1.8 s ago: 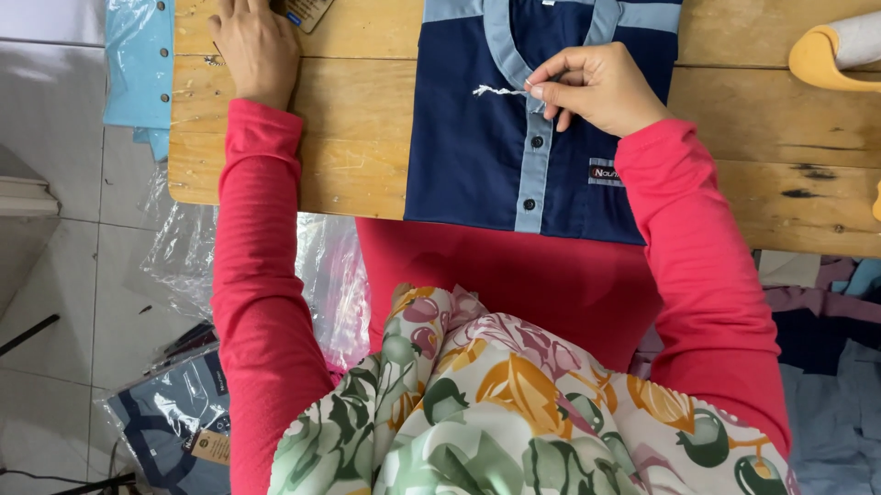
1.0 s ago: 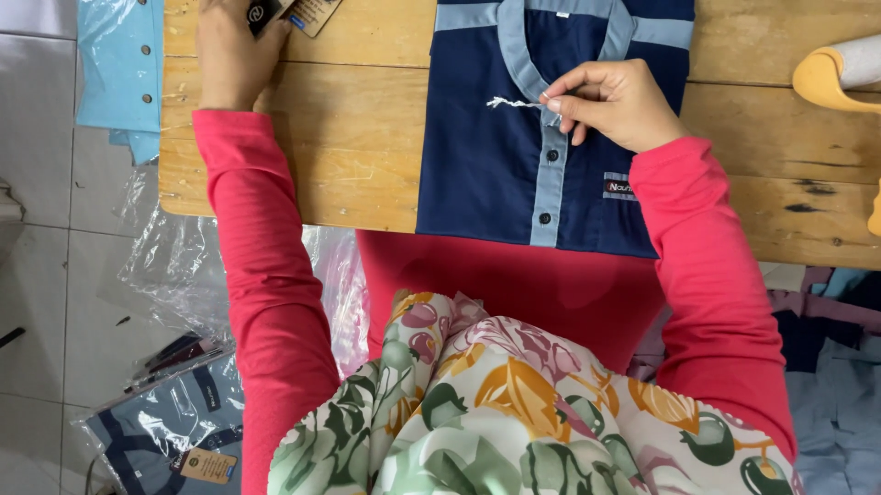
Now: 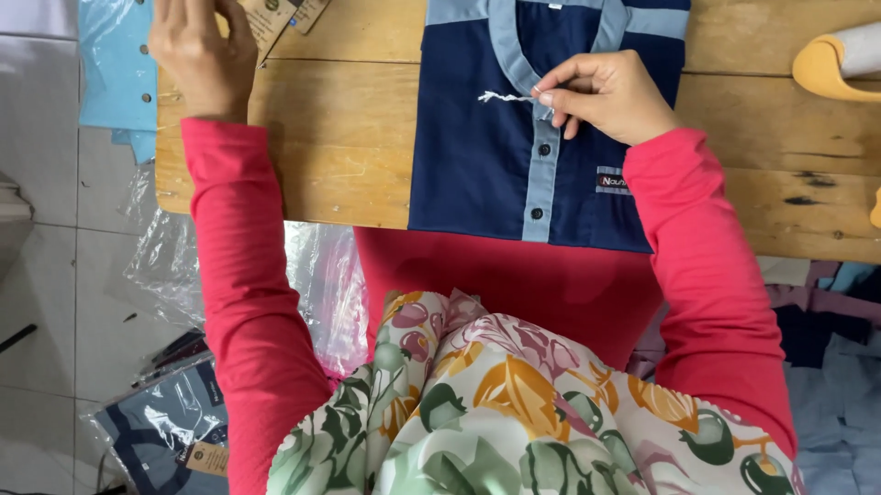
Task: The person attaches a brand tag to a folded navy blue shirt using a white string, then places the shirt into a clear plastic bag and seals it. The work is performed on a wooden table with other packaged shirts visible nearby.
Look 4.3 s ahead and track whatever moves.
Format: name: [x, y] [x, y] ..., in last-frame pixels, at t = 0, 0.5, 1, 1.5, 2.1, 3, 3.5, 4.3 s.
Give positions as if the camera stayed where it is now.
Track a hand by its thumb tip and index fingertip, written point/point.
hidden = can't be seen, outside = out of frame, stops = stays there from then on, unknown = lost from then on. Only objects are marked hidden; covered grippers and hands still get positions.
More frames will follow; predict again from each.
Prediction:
black brand hang tag: [415, 75] [508, 112] [494, 134] [492, 132] [500, 121] [552, 78] [550, 78] [551, 87]
white string: [512, 98] [549, 93] [551, 95] [545, 87] [548, 93] [567, 71] [564, 71] hidden
left hand: outside/[220, 6] [491, 83]/[525, 47] [551, 88]/[542, 89] [538, 80]/[533, 91] [523, 124]/[491, 61] [535, 95]/[552, 72] [536, 95]/[553, 65] [554, 101]/[562, 88]
right hand: [541, 98]/[538, 94] [549, 97]/[548, 94] [548, 93]/[550, 89] [544, 98]/[549, 79] [552, 83]/[555, 86] [571, 73]/[575, 73] stops

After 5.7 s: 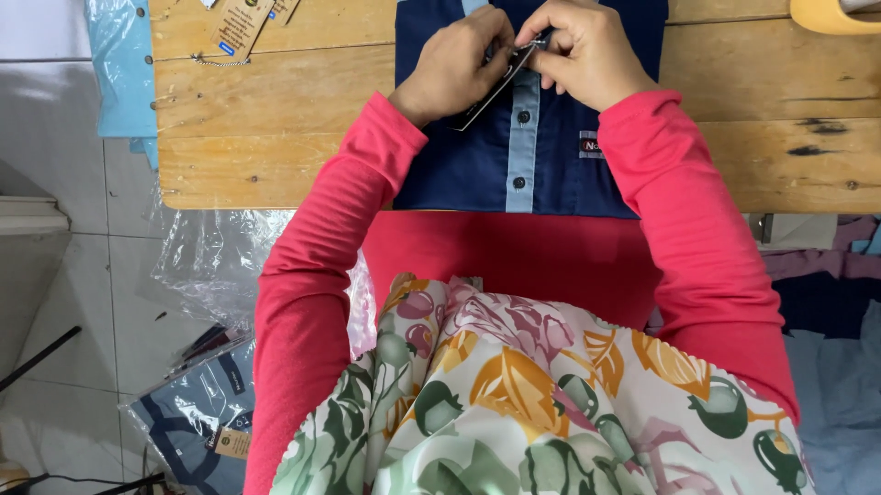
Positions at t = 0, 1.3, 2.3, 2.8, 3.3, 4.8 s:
black brand hang tag: [501, 83] [514, 104] [514, 109] [513, 74] hidden [474, 88]
white string: [534, 44] [537, 60] [528, 55] [531, 50] hidden [517, 53]
left hand: [502, 52]/[505, 48] [493, 77]/[512, 57] [511, 84]/[513, 57] [531, 80]/[529, 64] [529, 73]/[514, 64] [502, 49]/[494, 78]
right hand: [527, 58]/[522, 45] [547, 53]/[544, 60] [538, 78]/[535, 44] outside unknown

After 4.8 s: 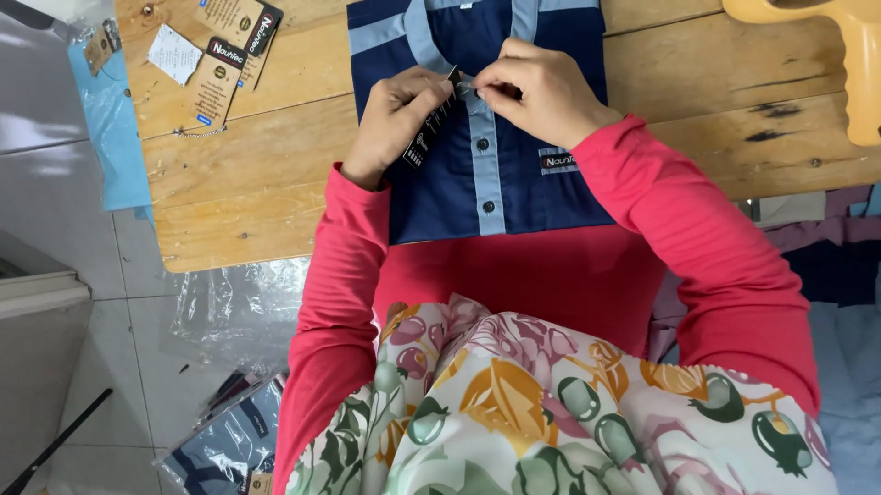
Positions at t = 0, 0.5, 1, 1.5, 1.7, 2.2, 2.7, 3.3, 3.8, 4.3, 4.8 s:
black brand hang tag: [431, 124] [430, 134] [464, 132] [471, 144] [472, 144] [467, 142] [469, 147] [464, 128] [468, 130] [460, 121] [453, 128]
white string: [465, 85] [467, 81] [467, 93] [467, 98] [470, 97] [463, 95] [476, 98] [471, 71] [482, 64] [471, 61] [456, 71]
left hand: [450, 85]/[448, 112] [454, 88]/[468, 88] [468, 94]/[469, 98] [461, 98]/[464, 101] [463, 105]/[466, 94] [470, 96]/[473, 93] [474, 98]/[472, 97] [477, 79]/[467, 76] [469, 78]/[477, 60] [463, 72]/[467, 57] [458, 85]/[451, 54]
right hand: [480, 85]/[479, 88] [481, 87]/[481, 90] [491, 99]/[489, 93] [519, 101]/[492, 106] [517, 103]/[493, 108] [515, 102]/[489, 105] [517, 103]/[497, 106] [513, 90]/[493, 95] stops

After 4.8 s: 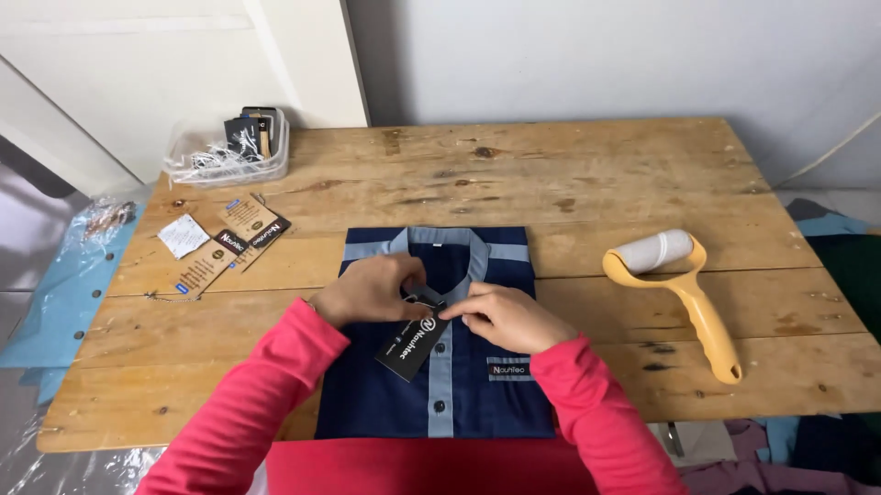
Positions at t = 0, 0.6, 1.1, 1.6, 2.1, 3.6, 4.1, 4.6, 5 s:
black brand hang tag: [413, 342] [412, 343] [415, 340] [419, 334] [428, 342] [431, 339] [431, 340] [437, 333] [448, 333]
white string: [421, 300] [417, 305] [425, 303] [425, 296] [433, 295] [450, 289] [452, 286] [448, 281] [458, 278]
thin metal needle: hidden hidden hidden [499, 260] [519, 265] stops
left hand: [421, 310]/[418, 287] [421, 317]/[408, 299] [411, 300]/[405, 297] [414, 299]/[413, 295] [422, 291]/[421, 291] [448, 286]/[443, 289] [449, 285]/[444, 288] [451, 299]/[452, 280] [453, 294]/[453, 286]
right hand: [466, 319]/[447, 320] [467, 321]/[449, 323] [468, 319]/[448, 323] [505, 273]/[495, 261] [438, 309]/[440, 301] [448, 295]/[444, 291] [445, 293]/[444, 289] [456, 281]/[452, 279] [462, 275]/[458, 277]

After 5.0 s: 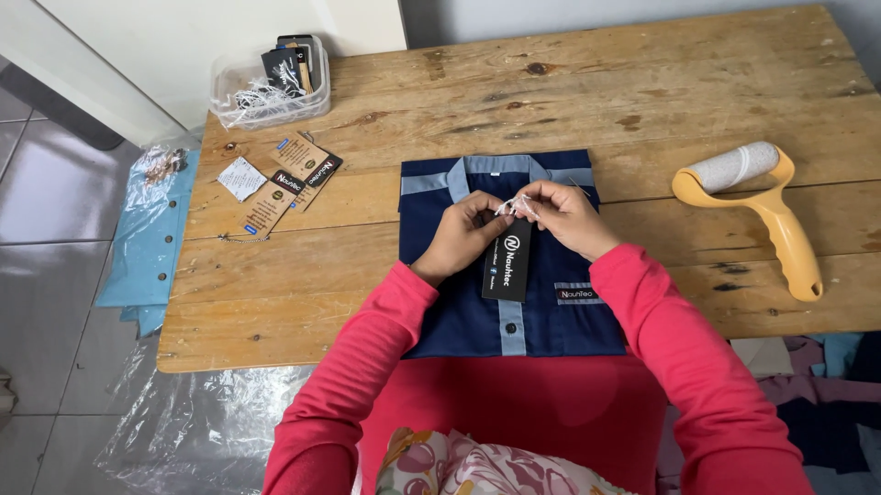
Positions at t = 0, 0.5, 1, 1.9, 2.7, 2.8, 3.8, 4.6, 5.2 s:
black brand hang tag: [507, 260] [508, 260] [516, 258] [528, 261] [530, 259] [531, 260] [524, 263] [523, 263] [514, 265]
right hand: [520, 202]/[515, 204] [523, 196]/[519, 199] [524, 199]/[523, 201] [520, 226]/[507, 188] [525, 214]/[526, 193] [531, 216]/[532, 195] [514, 227]/[513, 216] [514, 219]/[509, 218] [515, 222]/[515, 225]

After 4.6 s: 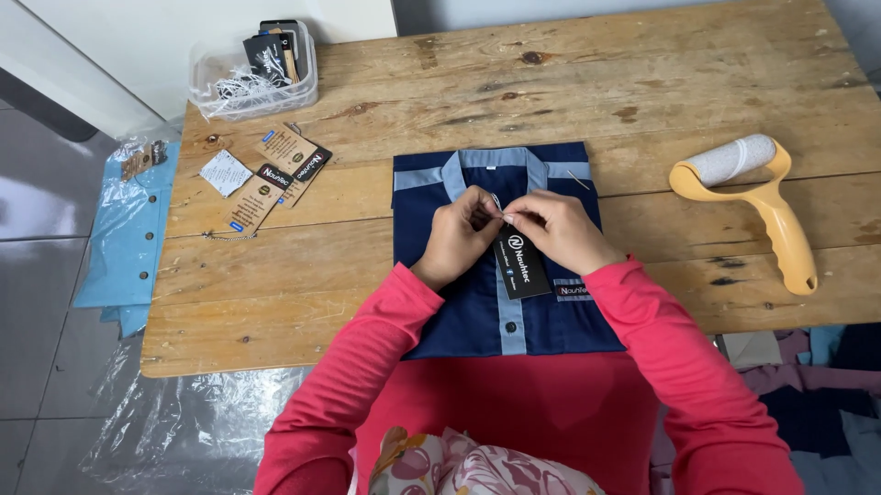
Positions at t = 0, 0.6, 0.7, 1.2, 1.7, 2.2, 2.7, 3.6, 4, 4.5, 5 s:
black brand hang tag: [520, 260] [510, 261] [510, 263] [506, 261] [509, 262] [507, 262] [509, 262] [505, 262] stops
white string: [497, 205] [500, 208] [502, 209] [499, 206] [503, 220] [505, 218] [509, 223] [517, 223] [517, 223] [511, 225] [509, 225]
left hand: [500, 220]/[494, 214] [497, 222]/[493, 219] [496, 228]/[492, 222] [503, 221]/[499, 225] [498, 229]/[492, 232] [501, 225]/[500, 230] [507, 211]/[509, 212] [510, 225]/[512, 219] [509, 224]/[510, 220] [509, 225]/[510, 219] [503, 225]/[502, 219]
right hand: [511, 214]/[506, 214] [511, 218]/[511, 221] [511, 217]/[511, 223] [509, 215]/[508, 223] [510, 214]/[509, 220] [504, 218]/[507, 219] [527, 224]/[531, 222] [520, 219]/[511, 212] [530, 218]/[525, 218] [521, 223]/[507, 216] [527, 229]/[511, 206]

